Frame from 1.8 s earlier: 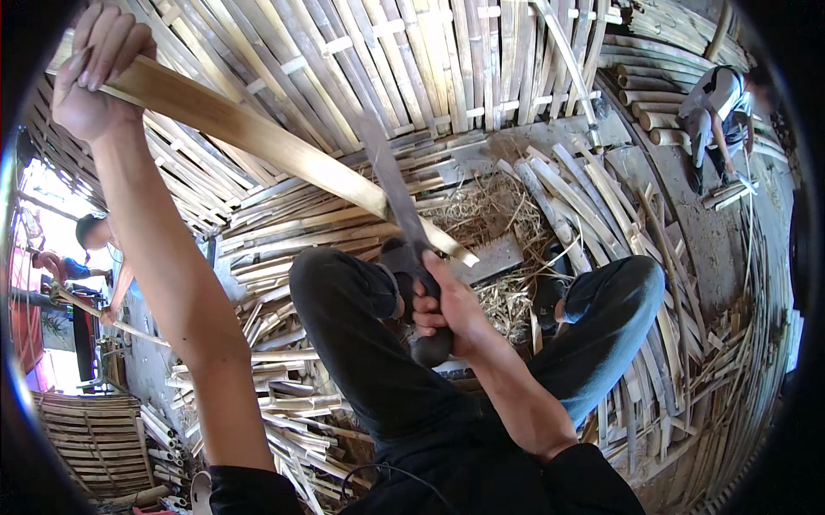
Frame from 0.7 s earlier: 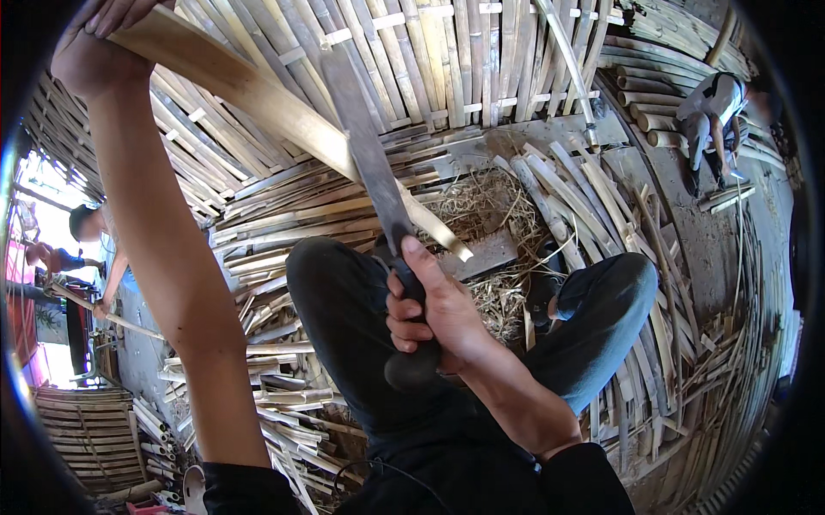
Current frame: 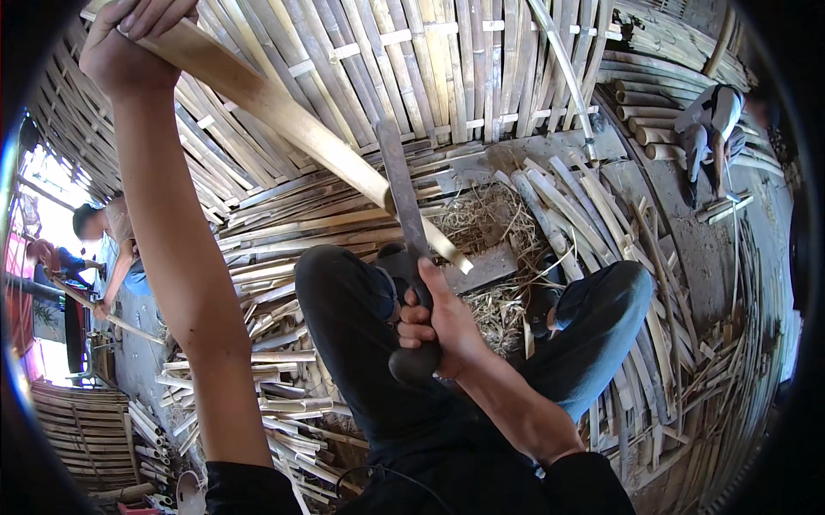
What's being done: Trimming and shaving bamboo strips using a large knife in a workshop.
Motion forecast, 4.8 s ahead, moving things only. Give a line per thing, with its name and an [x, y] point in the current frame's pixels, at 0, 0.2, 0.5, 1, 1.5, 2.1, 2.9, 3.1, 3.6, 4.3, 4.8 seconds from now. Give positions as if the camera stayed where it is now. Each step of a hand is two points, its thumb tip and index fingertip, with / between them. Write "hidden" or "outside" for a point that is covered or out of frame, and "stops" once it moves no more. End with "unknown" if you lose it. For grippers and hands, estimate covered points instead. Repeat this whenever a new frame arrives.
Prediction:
large knife with black handle: [410, 232] [394, 206] [342, 161] [492, 220] [631, 104] [639, 116] [713, 269] [691, 280] [661, 212] [624, 171] [608, 170]
long split bamboo strip: [309, 133] [320, 130] [355, 149] [442, 132] [503, 125] [585, 138] [659, 186] [648, 203] hidden hidden hidden
long split bamboo strip: hidden hidden hidden hidden hidden hidden hidden hidden hidden [355, 219] [297, 175]
right hand: [429, 256]/[416, 297] [411, 226]/[397, 273] [374, 170]/[351, 238] [463, 253]/[463, 263] [562, 107]/[579, 113] [582, 134]/[597, 140] [690, 237]/[689, 240] [682, 260]/[680, 257] [664, 221]/[656, 214] [642, 170]/[630, 169] [624, 167]/[606, 162]

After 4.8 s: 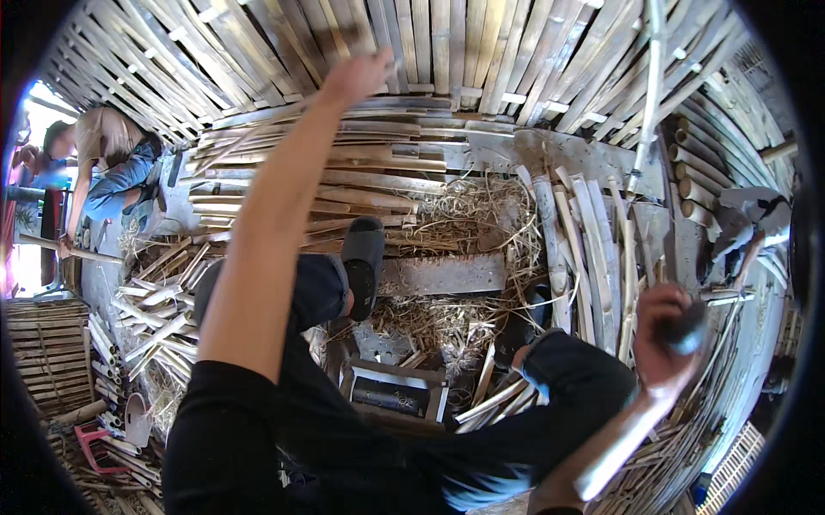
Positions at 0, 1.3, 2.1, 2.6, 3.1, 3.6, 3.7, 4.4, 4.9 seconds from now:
large knife with black handle: [681, 296] [519, 307] [537, 309] [537, 328] [449, 365] [458, 377] [466, 389] [485, 374] hidden
long split bamboo strip: [277, 118] hidden [99, 387] [148, 494] outside outside outside [178, 502] hidden
right hand: [699, 309]/[683, 283] [487, 382]/[502, 375] [505, 360]/[512, 357] [516, 377]/[514, 379] [437, 453]/[437, 443] [444, 465]/[455, 451] [435, 500]/[448, 475] [469, 444]/[483, 434] unknown

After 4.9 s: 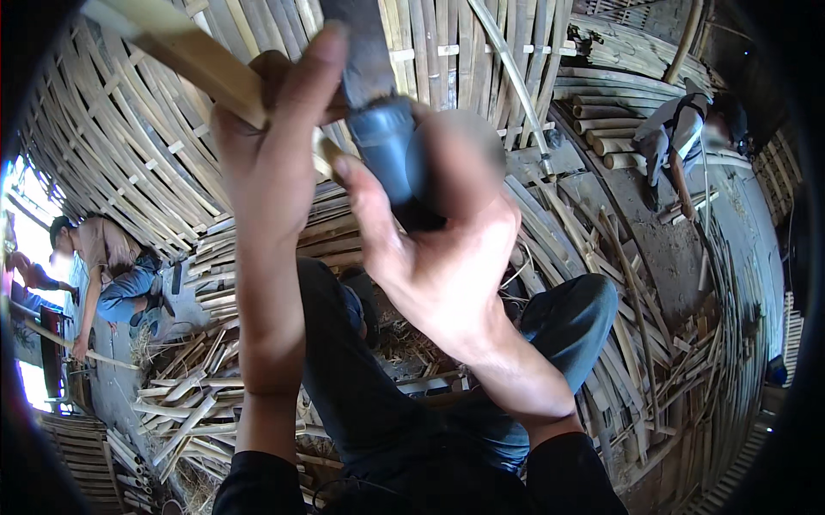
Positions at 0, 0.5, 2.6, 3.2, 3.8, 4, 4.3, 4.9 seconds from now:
large knife with black handle: [371, 90] [286, 110] hidden [189, 157] [194, 151] [195, 149] [192, 154] [194, 155]
long split bamboo strip: [239, 93] [375, 197] hidden [305, 207] [279, 205] stops
low wooden stool: [432, 389] [432, 389] [429, 382] [415, 365] [417, 360] [408, 358] stops
left hand: [319, 44]/[314, 89] [254, 75]/[255, 81] unknown
right hand: [365, 170]/[410, 110] [460, 312]/[465, 305] [429, 406]/[425, 395] [407, 393]/[426, 388] [407, 381]/[419, 369] [406, 380]/[417, 369] [405, 380]/[413, 369] [403, 380]/[408, 368]

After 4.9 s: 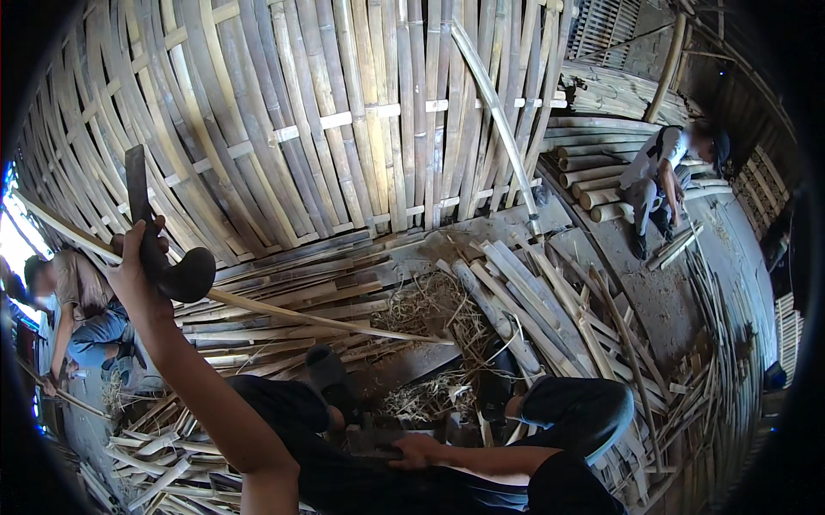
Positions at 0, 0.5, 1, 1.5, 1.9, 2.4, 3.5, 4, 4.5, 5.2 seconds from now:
large knife with black handle: [148, 232] [153, 241] [204, 273] [479, 379] [480, 379] [486, 384] [401, 367] [422, 380] [324, 340] [304, 349]
long split bamboo strip: [245, 303] [253, 309] [112, 278] [237, 424] [308, 433] [279, 355] [282, 344] [273, 345] [269, 355] [265, 356]
low wooden stool: [389, 440] [408, 444] stops
left hand: [141, 221]/[137, 236] [138, 219]/[141, 227] [183, 247]/[173, 293] [176, 401]/[169, 395] [278, 427]/[271, 426] [223, 345]/[218, 351] [247, 356]/[245, 360] [247, 346]/[248, 355] [249, 358]/[250, 364] [246, 357]/[248, 365]
right hand: [391, 465]/[395, 451] [356, 374]/[361, 371] [266, 407]/[237, 297] [481, 418]/[487, 393] [474, 414]/[486, 389] [483, 428]/[496, 403] [412, 408]/[419, 409] [408, 402]/[412, 404] [356, 381]/[359, 365] [351, 383]/[353, 372]

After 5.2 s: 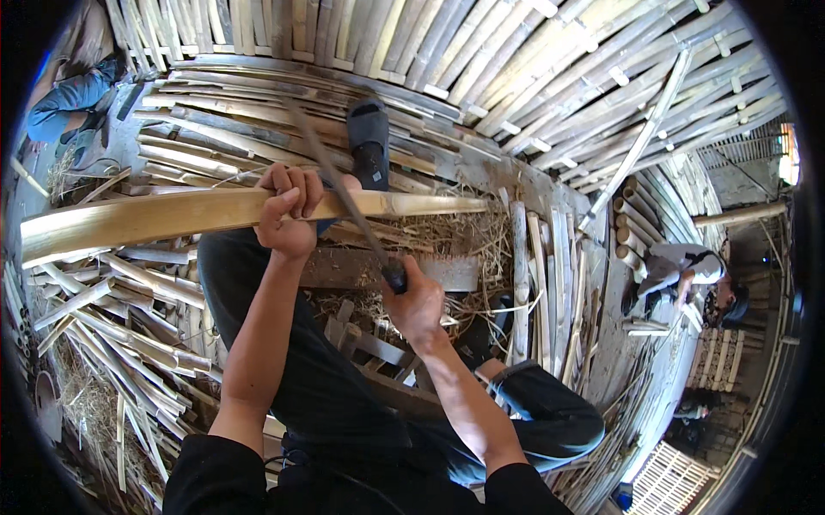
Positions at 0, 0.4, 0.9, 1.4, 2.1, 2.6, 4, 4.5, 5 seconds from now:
large knife with black handle: [351, 206] [383, 217] [389, 214] [426, 233] [399, 230] [475, 247] [423, 267] [352, 217] [371, 224]
long split bamboo strip: [322, 203] [327, 207] [332, 217] [325, 217] [349, 215] [319, 222] [302, 227] [310, 208] [292, 219]
left hand: [291, 192]/[282, 203] [302, 194]/[291, 208] [298, 204]/[291, 219] [283, 207]/[276, 223] [293, 231]/[279, 225] [245, 263]/[236, 241] [187, 235]/[212, 219] [220, 214]/[230, 137] [217, 224]/[215, 153]
right hand: [388, 278]/[399, 267] [396, 283]/[409, 270] [404, 285]/[417, 277] [422, 269]/[434, 260] [417, 298]/[426, 288] [473, 283]/[481, 280] [433, 294]/[437, 290] [388, 280]/[395, 269] [403, 299]/[413, 291]

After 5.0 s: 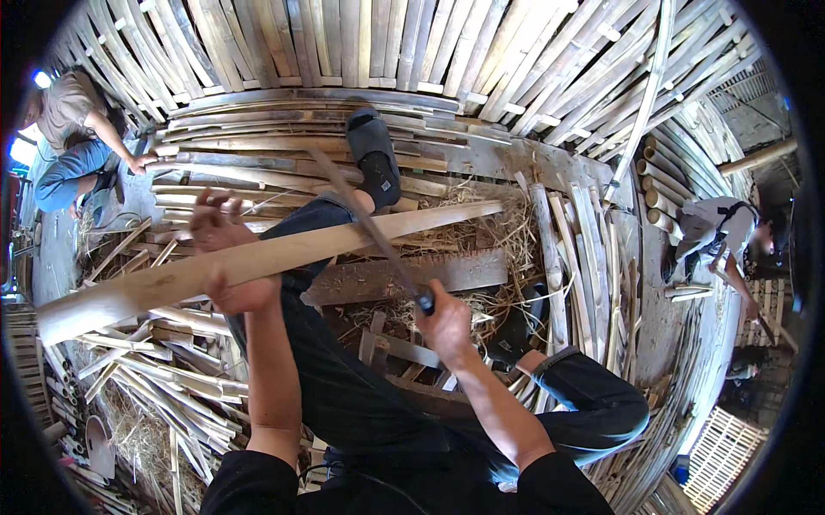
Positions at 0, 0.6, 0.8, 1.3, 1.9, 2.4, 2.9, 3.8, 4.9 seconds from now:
large knife with black handle: [376, 236] [463, 246] [393, 255] [445, 277] [388, 253] [441, 261] [473, 240] [448, 240] [411, 226]
long split bamboo strip: [284, 252] [296, 263] [301, 268] [307, 280] [306, 270] [310, 269] [316, 273] [330, 263] [305, 228]
left hand: [215, 271]/[201, 206] [258, 272]/[257, 227] [267, 282]/[262, 232] [296, 308]/[285, 230] [310, 292]/[288, 181] [317, 278]/[257, 178] [330, 287]/[264, 184] [324, 295]/[263, 179] [217, 235]/[227, 195]
right hand: [420, 304]/[429, 295] [461, 295]/[471, 286] [431, 331]/[440, 320] [452, 321]/[460, 310] [447, 320]/[454, 312] [463, 309]/[468, 303] [482, 283]/[490, 271] [470, 288]/[475, 282] [428, 300]/[433, 289]

